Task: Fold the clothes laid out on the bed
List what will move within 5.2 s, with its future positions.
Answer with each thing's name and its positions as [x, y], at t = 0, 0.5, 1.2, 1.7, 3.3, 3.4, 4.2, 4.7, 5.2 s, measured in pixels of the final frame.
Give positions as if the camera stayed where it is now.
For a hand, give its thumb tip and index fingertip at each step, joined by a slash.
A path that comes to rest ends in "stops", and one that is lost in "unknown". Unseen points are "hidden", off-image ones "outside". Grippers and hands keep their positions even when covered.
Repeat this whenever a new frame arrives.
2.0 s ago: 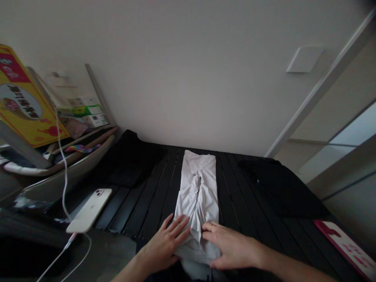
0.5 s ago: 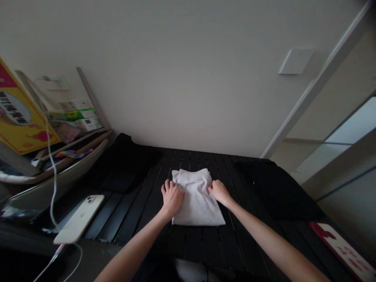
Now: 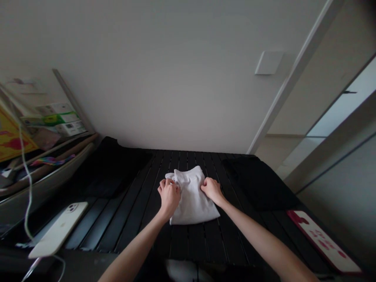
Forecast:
white shirt: [192, 197] [256, 180] [267, 183] stops
black long-sleeve shirt: [109, 168] [109, 168] [109, 168] [109, 168] hidden hidden [184, 209] [189, 203] [197, 194]
left hand: [177, 188]/[179, 191] [239, 172]/[238, 173] [183, 178]/[183, 174] [121, 176]/[121, 175] [168, 191]/[167, 173] [170, 193]/[173, 178] [166, 159]/[171, 146] [182, 165]/[187, 166] [169, 158]/[165, 149]
right hand: [204, 186]/[204, 186] [267, 158]/[266, 157] [219, 180]/[216, 180] [210, 188]/[209, 186] unknown

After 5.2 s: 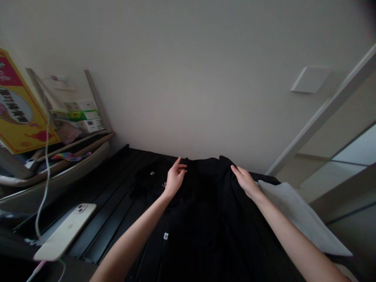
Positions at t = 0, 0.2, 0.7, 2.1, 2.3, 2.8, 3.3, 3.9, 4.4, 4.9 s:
black long-sleeve shirt: [213, 216] [217, 217] [209, 228] [182, 229] [179, 220] [189, 220] [194, 214] [200, 220] [196, 226] [202, 229]
black garment with white lettering: [162, 183] [162, 183] [162, 183] [162, 183] [162, 183] hidden hidden [156, 186] [139, 183] [139, 183]
black garment with small square logo: [145, 182] [145, 182] [145, 182] [145, 182] [145, 182] [145, 182] [141, 189] [136, 197] [113, 196] [113, 196]
left hand: [186, 171]/[182, 159] [207, 199]/[202, 185] [183, 210]/[188, 200] [180, 178]/[187, 173] [196, 169]/[204, 158] [173, 172]/[169, 169] [155, 168]/[153, 174] [147, 185]/[145, 180] [165, 187]/[166, 183] [185, 201]/[186, 199]
right hand: [232, 166]/[227, 165] [232, 167]/[233, 163] [231, 198]/[226, 185] [217, 243]/[208, 241] [203, 258]/[194, 257] [216, 191]/[224, 181] [239, 196]/[235, 194] [214, 186]/[214, 175] [213, 193]/[214, 187] [221, 201]/[216, 191]

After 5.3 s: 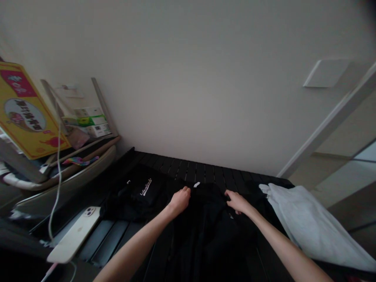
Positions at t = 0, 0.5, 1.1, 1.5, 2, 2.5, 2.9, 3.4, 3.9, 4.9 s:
black long-sleeve shirt: [208, 230] [204, 200] [208, 215] [205, 223] [207, 227] [203, 227] [202, 229] [199, 217] [199, 217] [210, 220]
left hand: [188, 195]/[190, 196] [161, 166]/[159, 156] [188, 208]/[193, 194] [164, 198]/[173, 184] [184, 211]/[191, 207] [175, 219]/[178, 214] [170, 190]/[170, 182] [164, 173]/[162, 170] [159, 161]/[158, 162] [181, 193]/[183, 189]
right hand: [228, 201]/[225, 197] [230, 176]/[232, 163] [228, 237]/[221, 223] [272, 224]/[263, 225] [241, 247]/[231, 245] outside [222, 236]/[215, 230] [222, 212]/[227, 199] unknown

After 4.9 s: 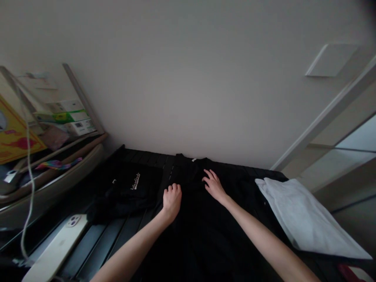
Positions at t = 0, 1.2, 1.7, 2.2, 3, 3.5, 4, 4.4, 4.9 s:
black long-sleeve shirt: [207, 219] [210, 216] [209, 215] [212, 224] [201, 254] [200, 269] [200, 256] [202, 256] [203, 241]
left hand: [175, 193]/[178, 189] [183, 220]/[186, 223] [192, 214]/[198, 207] [183, 246]/[183, 218] [148, 242]/[150, 243] [167, 256]/[163, 272] [167, 272]/[156, 276] [166, 230]/[165, 232] [191, 223]/[184, 204]
right hand: [208, 184]/[203, 180] [179, 160]/[182, 159] [182, 153]/[181, 150] [195, 171]/[197, 164] [180, 217]/[178, 210] [181, 215]/[175, 217] [180, 265]/[195, 222] outside/[168, 277] [210, 228]/[209, 228]

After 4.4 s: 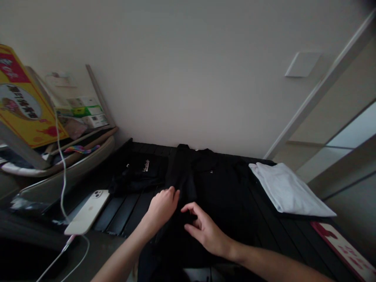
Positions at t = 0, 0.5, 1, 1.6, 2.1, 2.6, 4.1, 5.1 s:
black long-sleeve shirt: [206, 205] [205, 205] [207, 202] [199, 195] [201, 199] [201, 206] [194, 214] [196, 215]
left hand: [177, 191]/[176, 195] [195, 194]/[189, 181] [194, 193]/[188, 180] [193, 193]/[188, 180] [194, 193]/[188, 179] [194, 193]/[188, 180] outside [176, 246]/[184, 229]
right hand: [184, 230]/[182, 215] [211, 195]/[210, 196] [242, 169]/[243, 169] [194, 161]/[195, 158] [202, 176]/[203, 170] [224, 206]/[230, 206] [212, 226]/[206, 210] [226, 235]/[216, 226]

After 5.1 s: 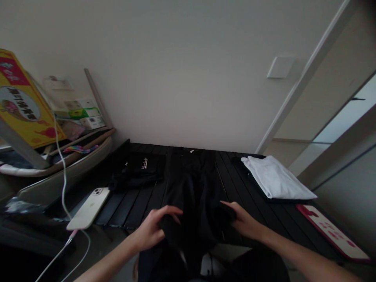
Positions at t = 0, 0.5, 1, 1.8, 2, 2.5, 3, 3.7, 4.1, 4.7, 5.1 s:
black long-sleeve shirt: [194, 202] [196, 191] [195, 192] [194, 176] [195, 177] [194, 174] [233, 169] [278, 180] stops
black garment with white lettering: [144, 164] [144, 164] [144, 164] [144, 164] [144, 164] [144, 164] [144, 164] [144, 164] [144, 164] [158, 158] [204, 171]
left hand: [176, 225]/[182, 211] [177, 202]/[180, 189] [176, 177]/[171, 174] [181, 154]/[177, 147] [181, 159]/[177, 155] [175, 166]/[174, 159] [218, 164]/[218, 155] [214, 180]/[214, 172] [166, 173]/[162, 165] [169, 158]/[169, 160] unknown
right hand: [221, 215]/[212, 210] [221, 196]/[213, 182] [214, 179]/[215, 178] [203, 152]/[209, 147] [203, 157]/[208, 154] [213, 164]/[214, 162] [235, 150]/[231, 149] [237, 169]/[235, 163] [219, 175]/[220, 170] [221, 176]/[220, 170] [221, 177]/[222, 168]

